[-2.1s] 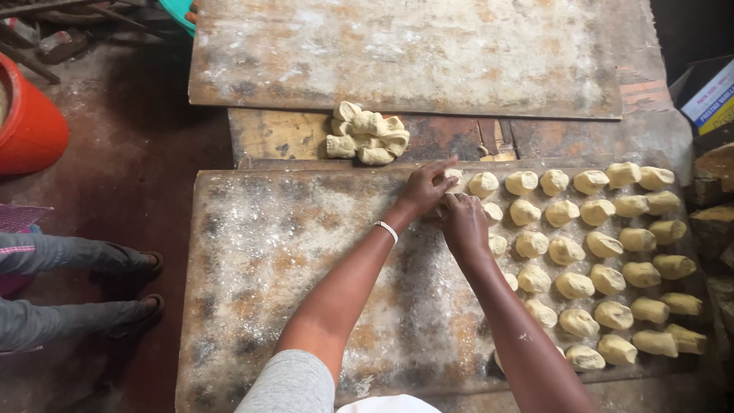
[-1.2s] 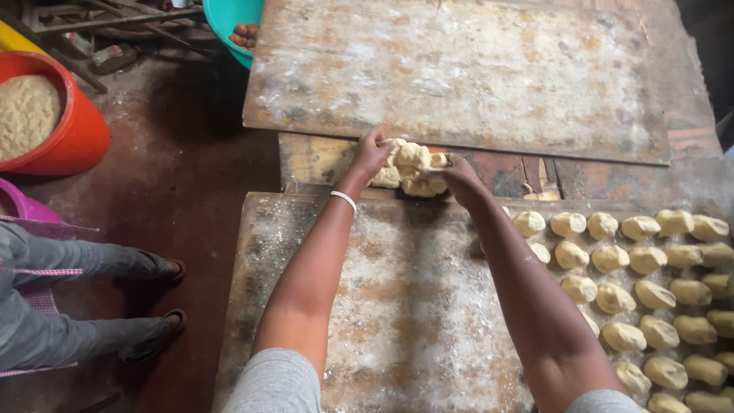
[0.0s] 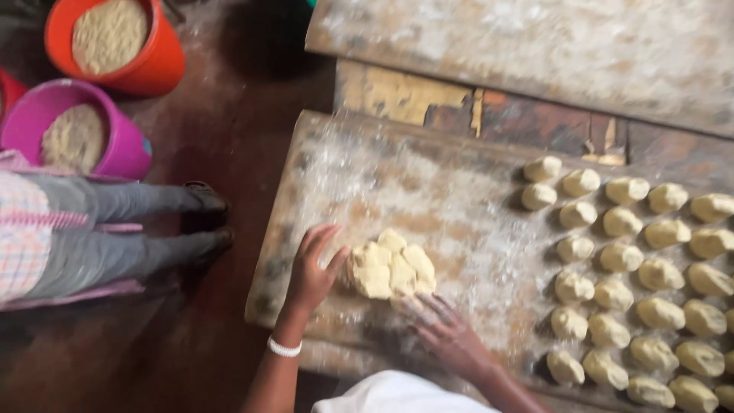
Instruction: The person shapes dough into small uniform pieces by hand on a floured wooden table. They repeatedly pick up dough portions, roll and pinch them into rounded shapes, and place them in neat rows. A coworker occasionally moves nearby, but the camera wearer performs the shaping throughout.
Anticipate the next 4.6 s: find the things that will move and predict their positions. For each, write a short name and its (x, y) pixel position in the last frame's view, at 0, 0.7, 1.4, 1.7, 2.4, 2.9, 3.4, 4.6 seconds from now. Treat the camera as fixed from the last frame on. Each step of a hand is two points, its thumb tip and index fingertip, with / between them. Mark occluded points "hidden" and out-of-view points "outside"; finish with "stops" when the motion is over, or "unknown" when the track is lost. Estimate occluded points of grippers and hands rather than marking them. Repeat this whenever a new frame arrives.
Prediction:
large lump of dough: (392, 270) (389, 281) (374, 278) (382, 278) (379, 285) (371, 294) (371, 294) (365, 285)
small dough piece: hidden hidden hidden hidden (279, 277) (429, 302) (539, 249) (527, 242)
left hand: (349, 252)/(340, 230) (373, 274)/(357, 257) (320, 256)/(324, 248) (367, 272)/(341, 251) (281, 283)/(267, 267) (408, 301)/(425, 296) (462, 285)/(464, 269) (344, 249)/(343, 243)
right hand: (421, 342)/(410, 324) (402, 291)/(417, 265) (400, 340)/(378, 327) (407, 295)/(412, 269) (396, 296)/(392, 266) (423, 321)/(440, 284) (534, 260)/(538, 243) (378, 295)/(379, 263)

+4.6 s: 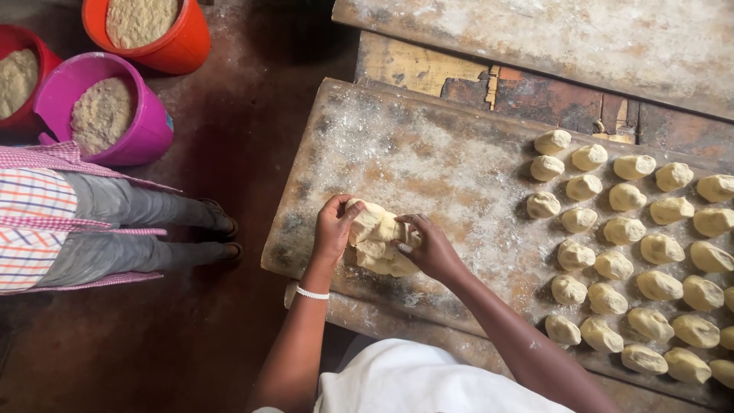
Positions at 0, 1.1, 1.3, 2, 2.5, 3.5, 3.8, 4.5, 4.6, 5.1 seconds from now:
large lump of dough: (380, 239) (397, 221) (390, 215) (404, 244) (397, 254) (410, 212) (411, 235) (438, 272) stops
small dough piece: hidden hidden hidden hidden hidden hidden (338, 199) (523, 289) (546, 276) (550, 245)
left hand: (361, 203)/(359, 199) (347, 208)/(347, 207) (344, 220)/(343, 212) (393, 229)/(384, 205) (401, 252)/(399, 229) (372, 217)/(371, 206) (336, 196)/(331, 175) (506, 285)/(518, 269) (527, 274)/(537, 261) (535, 242)/(538, 231)
right hand: (391, 250)/(393, 220) (444, 209)/(442, 199) (444, 228)/(442, 217) (440, 250)/(449, 226) (418, 236)/(416, 216) (442, 235)/(444, 218) (448, 249)/(444, 231) (523, 298)/(523, 279) (547, 292)/(547, 273) (549, 253)/(555, 243)

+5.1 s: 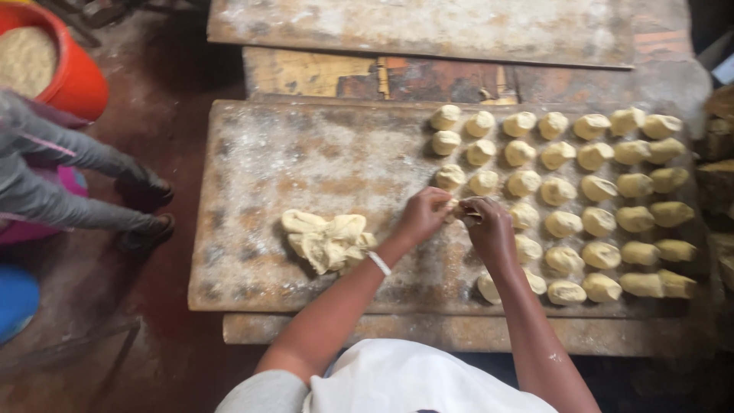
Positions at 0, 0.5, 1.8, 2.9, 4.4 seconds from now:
large lump of dough: (327, 241) (327, 241) (299, 213) (341, 243) outside
small dough piece: (456, 208) (454, 212) (428, 206) (428, 206) hidden
left hand: (449, 209)/(450, 199) (331, 197)/(324, 180) (285, 233)/(295, 235) (353, 218)/(341, 215) (40, 269)/(47, 251)
right hand: (460, 216)/(463, 206) (461, 226)/(463, 205) (353, 242)/(343, 227) (375, 240)/(383, 212) (70, 220)/(57, 227)

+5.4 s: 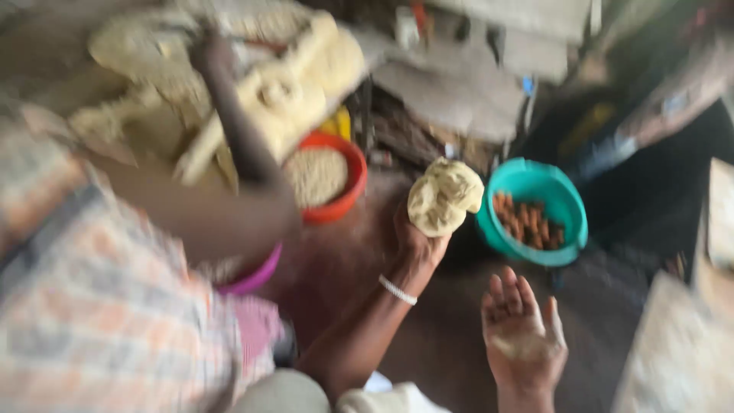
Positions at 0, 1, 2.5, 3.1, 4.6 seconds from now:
large lump of dough: (443, 197) (124, 110) hidden hidden hidden
left hand: (416, 190)/(433, 180) (89, 123)/(101, 110) outside outside outside
right hand: (555, 300)/(521, 280) (446, 138)/(440, 143) outside outside outside

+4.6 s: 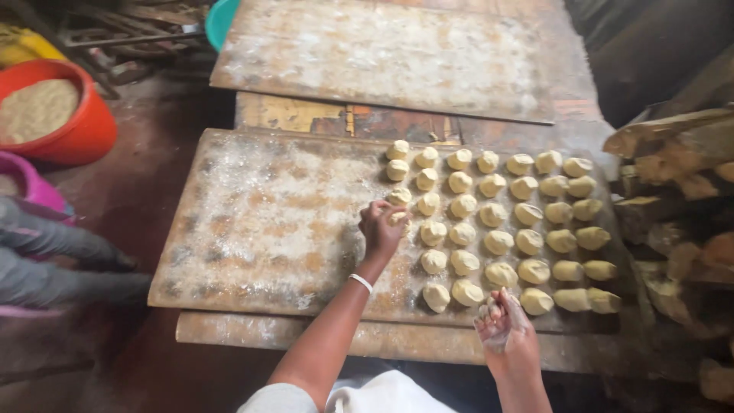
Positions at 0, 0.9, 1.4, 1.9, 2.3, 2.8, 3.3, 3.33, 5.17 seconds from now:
left hand: (409, 218)/(405, 210) (399, 202)/(397, 199) (383, 214)/(379, 205) (424, 243)/(420, 233) (408, 252)/(406, 242) (388, 209)/(386, 204) (392, 212)/(388, 198) (393, 214)/(389, 200) (335, 266)/(314, 242)
right hand: (508, 290)/(498, 292) (497, 242)/(489, 246) (478, 200)/(461, 195) (461, 221)/(427, 209) (475, 230)/(438, 222) (512, 247)/(497, 240) (520, 246)/(505, 243) (520, 246)/(506, 243) (478, 290)/(511, 265)

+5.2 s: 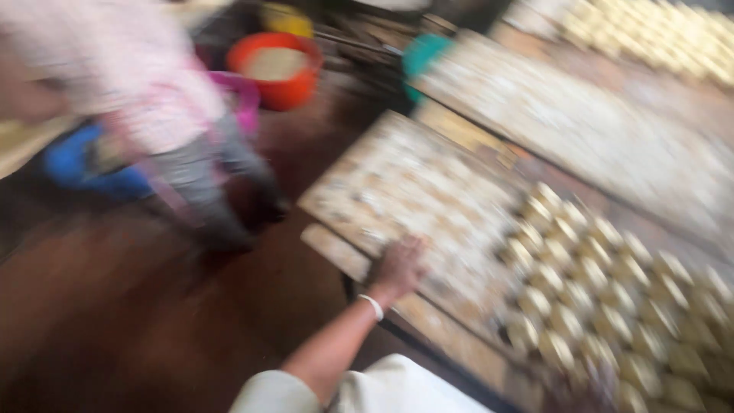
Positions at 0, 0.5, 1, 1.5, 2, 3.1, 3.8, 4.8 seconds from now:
left hand: (430, 271)/(425, 242) (421, 277)/(416, 250) (469, 321)/(472, 297) (505, 347)/(515, 327) (505, 349)/(521, 328) (522, 341)/(527, 321) (550, 367)/(568, 359) (543, 347)/(557, 341)
right hand: (553, 378)/(604, 375) (542, 370)/(577, 366) (530, 377)/(531, 343) (527, 367)/(523, 335) (531, 363)/(532, 334) (573, 401)/(576, 372) (560, 395)/(567, 372) (600, 365)/(582, 336)

